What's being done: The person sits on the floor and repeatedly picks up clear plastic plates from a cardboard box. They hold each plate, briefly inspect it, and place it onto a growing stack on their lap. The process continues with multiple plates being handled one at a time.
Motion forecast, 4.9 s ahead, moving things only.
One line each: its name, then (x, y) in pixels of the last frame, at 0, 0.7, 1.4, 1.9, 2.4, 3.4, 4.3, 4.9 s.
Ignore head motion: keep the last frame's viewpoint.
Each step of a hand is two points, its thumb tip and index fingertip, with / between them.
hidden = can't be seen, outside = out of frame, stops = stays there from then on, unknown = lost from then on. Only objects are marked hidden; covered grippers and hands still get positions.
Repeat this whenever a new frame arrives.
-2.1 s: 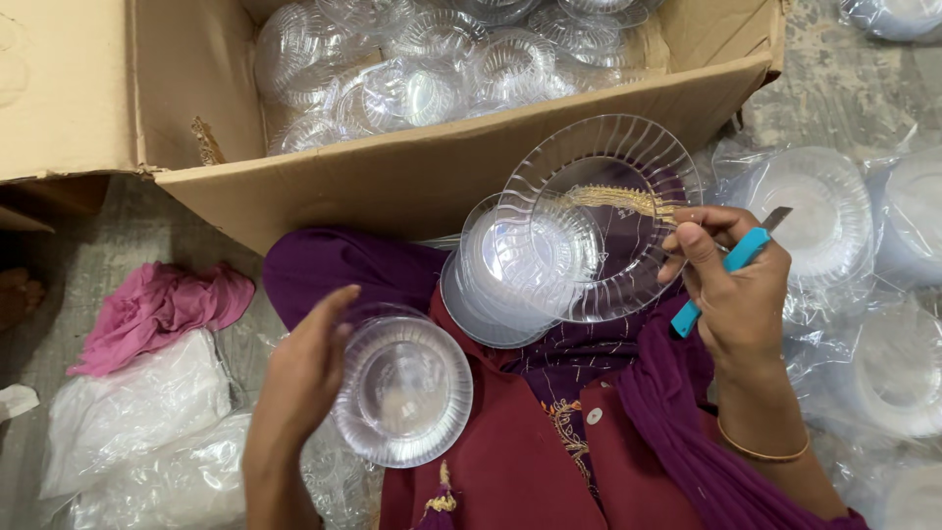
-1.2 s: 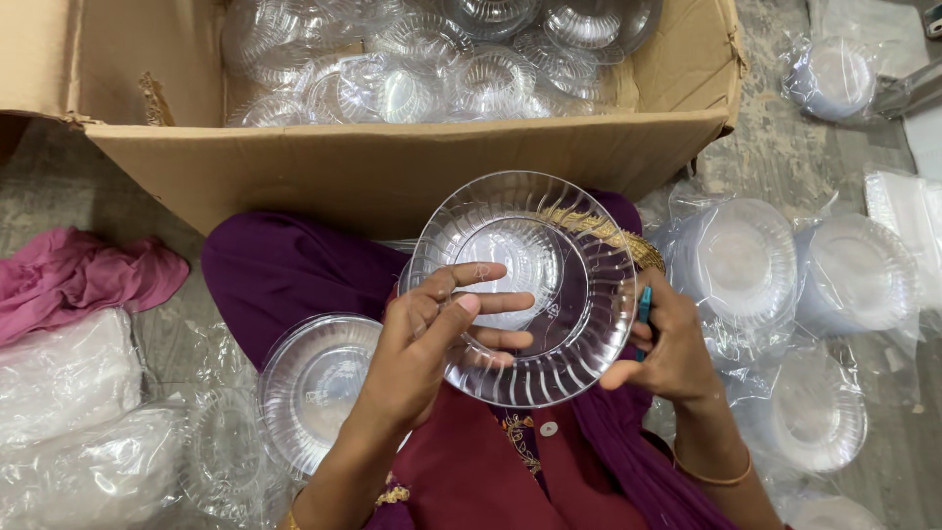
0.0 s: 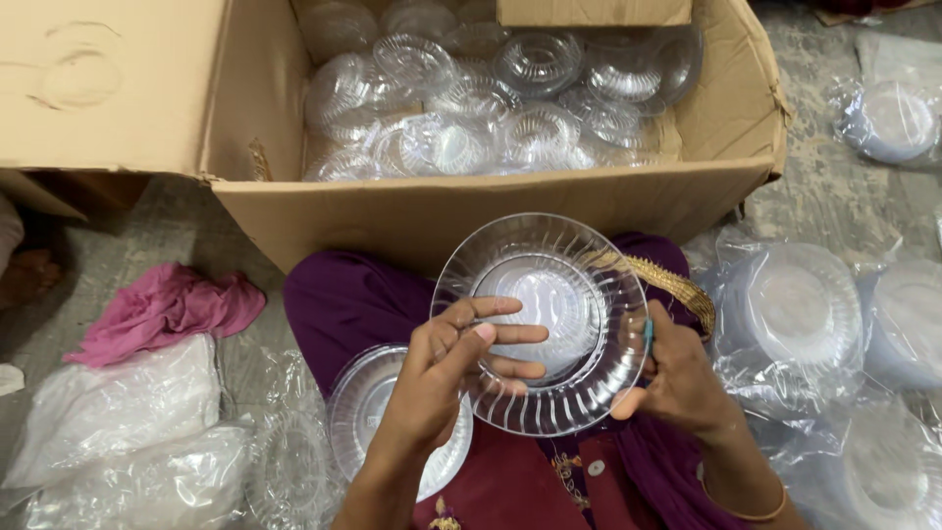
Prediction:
teal utility knife: (648, 336) (621, 325) (600, 328) (577, 333) (561, 337) (586, 318) (580, 328) (565, 341)
clear plastic plate: (539, 324) (518, 295) (495, 293) (465, 296) (453, 294) (503, 276) (510, 275) (503, 267)
left hand: (487, 320)/(514, 302) (469, 307)/(492, 289) (462, 305)/(483, 285) (456, 312)/(465, 282) (455, 317)/(457, 283) (507, 313)/(488, 278) (516, 309)/(493, 270) (509, 303)/(488, 267)
right hand: (605, 398)/(624, 335) (582, 401)/(605, 322) (574, 369)/(575, 325) (527, 374)/(566, 323) (536, 357)/(551, 321) (547, 353)/(574, 312) (539, 351)/(567, 320) (554, 352)/(555, 336)

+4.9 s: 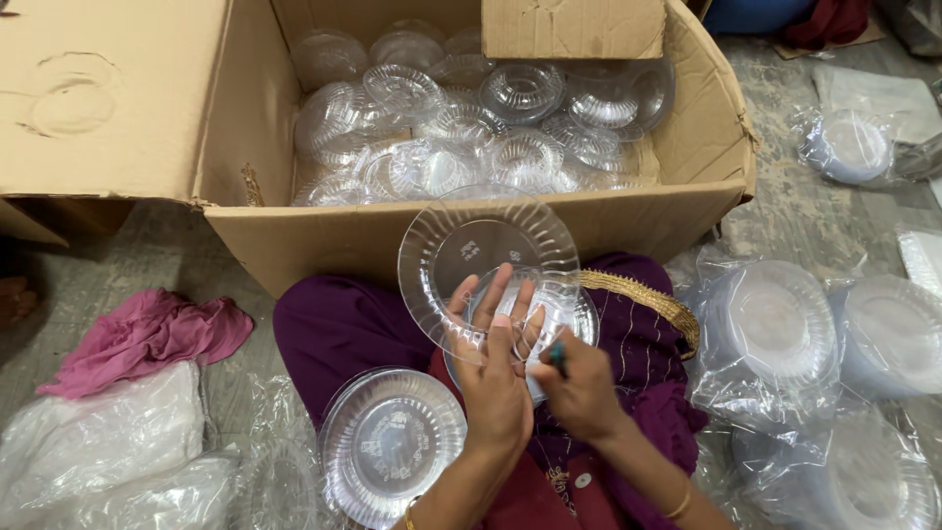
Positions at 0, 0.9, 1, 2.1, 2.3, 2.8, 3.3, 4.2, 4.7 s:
teal utility knife: (555, 353) (665, 345) (670, 345) (622, 372) (627, 353) (674, 348) (648, 358) (643, 351) (631, 354)
clear plastic plate: (489, 275) (410, 438) (411, 437) (451, 421) stops
clear plastic plate: hidden (572, 325) (577, 325) (494, 369) (538, 340) (605, 286) (558, 362) (559, 346) (541, 361)
left hand: (496, 316)/(474, 280) (374, 378)/(362, 361) (385, 393)/(370, 364) (438, 326)/(430, 324) (491, 316)/(485, 283) (544, 336)/(528, 289) (523, 335)/(516, 287) (507, 337)/(489, 298) (496, 334)/(482, 303)
right hand: (544, 365)/(544, 349) (647, 306)/(625, 312) (650, 304)/(634, 301) (589, 351)/(572, 331) (600, 319)/(581, 316) (663, 302)/(648, 294) (619, 325)/(598, 328) (618, 317)/(605, 305) (602, 330)/(593, 300)

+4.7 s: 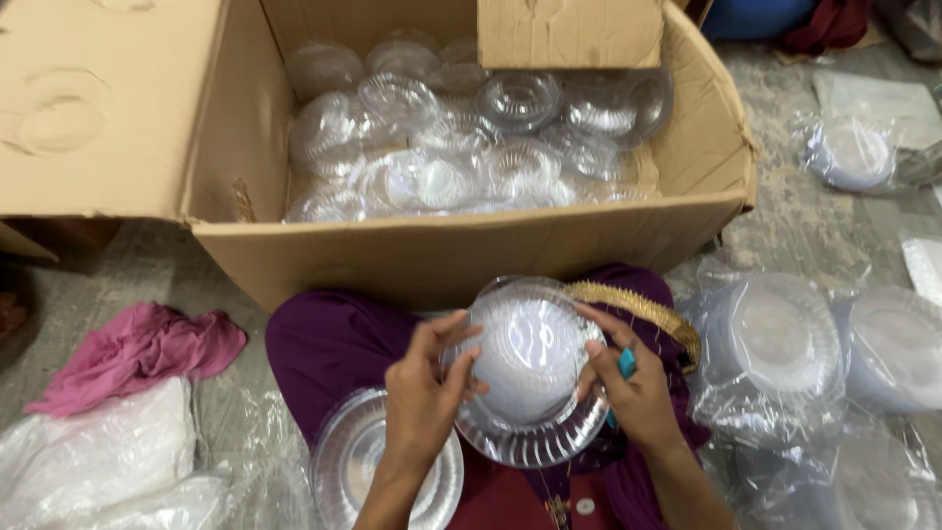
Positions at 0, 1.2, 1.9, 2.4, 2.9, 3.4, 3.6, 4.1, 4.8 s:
teal utility knife: (624, 371) (625, 343) (606, 393) (650, 457) (637, 436) (650, 463) (657, 482) (647, 457) (652, 473)
clear plastic plate: (527, 377) (384, 421) (389, 429) stops
clear plastic plate: hidden (538, 338) (517, 357) (529, 500) (543, 505) (539, 511) (532, 512) (530, 478) (538, 502)
left hand: (472, 350)/(457, 315) (345, 367)/(350, 347) (444, 348)/(443, 306) (563, 405)/(581, 429) (575, 397)/(583, 423) (566, 392)/(577, 418) (555, 392)/(569, 414) (535, 371)/(552, 389) (518, 393)/(542, 398)
right hand: (591, 344)/(582, 310) (596, 326)/(609, 307) (573, 369)/(559, 363) outside/(632, 468) outside/(620, 439) outside/(646, 460) outside/(654, 484) (630, 505)/(624, 460) outside/(647, 466)

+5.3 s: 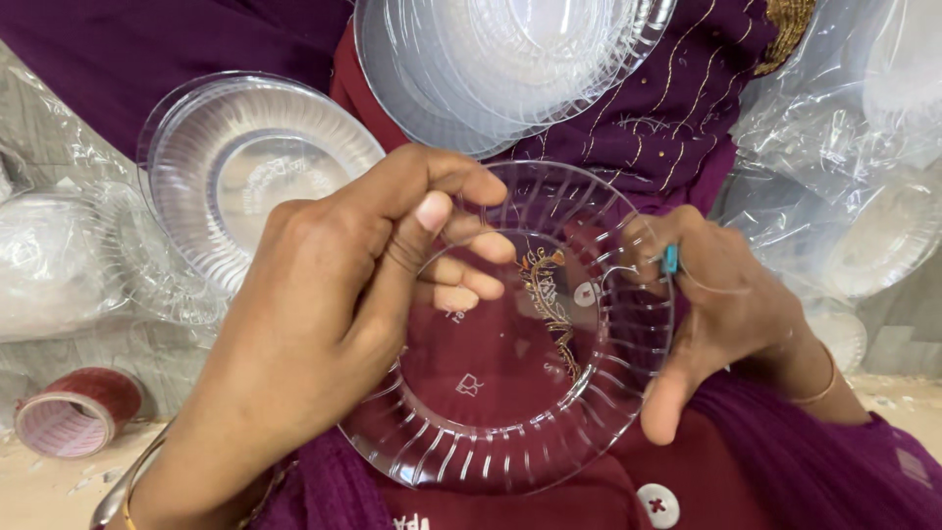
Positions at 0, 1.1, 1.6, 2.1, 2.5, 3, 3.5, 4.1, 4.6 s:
teal utility knife: (670, 261) (715, 232) (722, 206) (720, 164) (752, 135) (693, 159) (698, 148) (679, 167) (698, 94)
clear plastic plate: (500, 327) (524, 161) (555, 91) (547, 20) (571, 48) (537, 35) (540, 28) (522, 14) (308, 210)
left hand: (442, 193)/(489, 193) (263, 132)/(192, 34) (476, 328)/(472, 114) (547, 150)/(590, 85) (564, 167)/(614, 106) (551, 150)/(590, 86) (550, 139)/(597, 73) (535, 139)/(569, 74) (255, 121)/(216, 82)
right hand: (676, 430)/(649, 256) (664, 201)/(667, 180) (694, 162)/(691, 140) (694, 173)/(680, 152) (643, 272)/(701, 153) (631, 230)/(654, 160) (628, 221)/(667, 91) (658, 127)/(657, 90) (642, 89)/(692, 35)

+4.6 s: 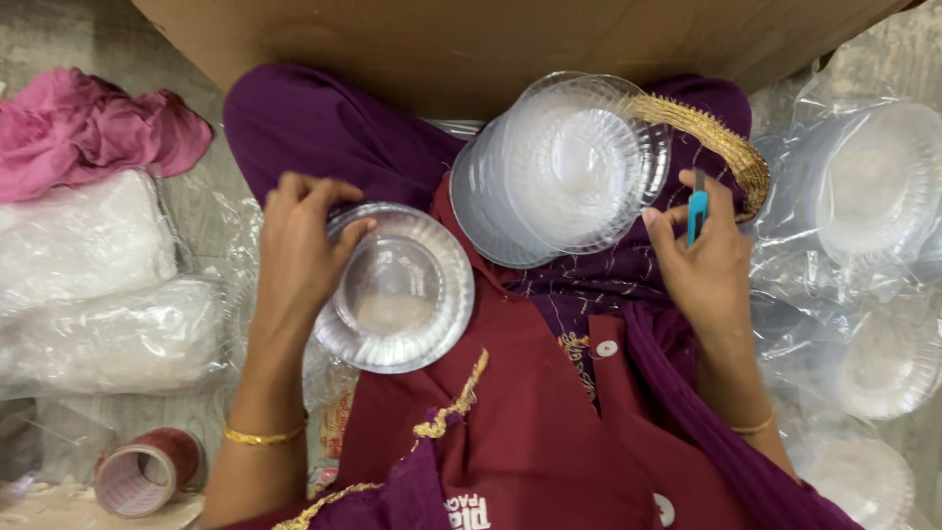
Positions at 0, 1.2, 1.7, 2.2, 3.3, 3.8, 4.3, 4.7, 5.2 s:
teal utility knife: (696, 216) (710, 231) (729, 236) (750, 236) (588, 216) (674, 199) (764, 229) (754, 215) (588, 233)
clear plastic plate: (586, 162) (606, 166) (638, 168) (602, 160) (450, 253) (386, 288) stops
clear plastic plate: hidden hidden hidden hidden (589, 167) (549, 222) (601, 192) (646, 155) (489, 249)
left hand: (370, 219)/(350, 192) (479, 214)/(479, 141) (507, 233)/(536, 177) (460, 242)/(471, 187) (382, 179)/(403, 168) (424, 179)/(454, 142) (474, 231)/(502, 176) (379, 189)/(373, 145) (417, 176)/(427, 172)
right hand: (653, 212)/(686, 178) (685, 189)/(681, 175) (705, 192)/(705, 172) (712, 193)/(733, 172) (534, 218)/(532, 177) (627, 174)/(614, 159) (749, 173)/(720, 171) (735, 159)/(726, 158) (541, 241)/(545, 189)

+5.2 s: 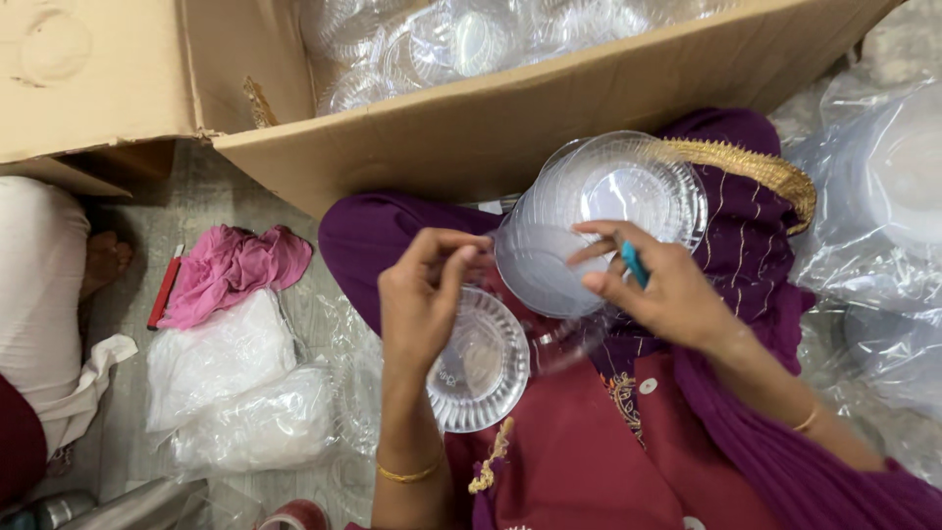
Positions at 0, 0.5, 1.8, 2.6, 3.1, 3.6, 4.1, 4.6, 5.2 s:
teal utility knife: (633, 264) (763, 322) (822, 309) (820, 362) (814, 382) (764, 329) (771, 307) (804, 278) (765, 298)
clear plastic plate: (540, 294) (611, 414) (693, 425) (660, 445) (637, 444) (599, 337) (618, 293) (671, 222) (608, 241)
left hand: (466, 246)/(474, 241) (594, 313)/(624, 314) (721, 290)/(716, 339) (661, 317)/(667, 341) (636, 307)/(639, 344) (540, 245)/(565, 260) (541, 230)/(570, 221) (458, 238)/(438, 227) (485, 231)/(485, 196)
right hand: (588, 280)/(584, 232) (771, 346)/(718, 332) outside/(788, 320) (897, 513)/(806, 329) (795, 434)/(802, 391) (730, 353)/(719, 328) (720, 283)/(705, 283) (762, 232)/(745, 236) (755, 261)/(728, 240)

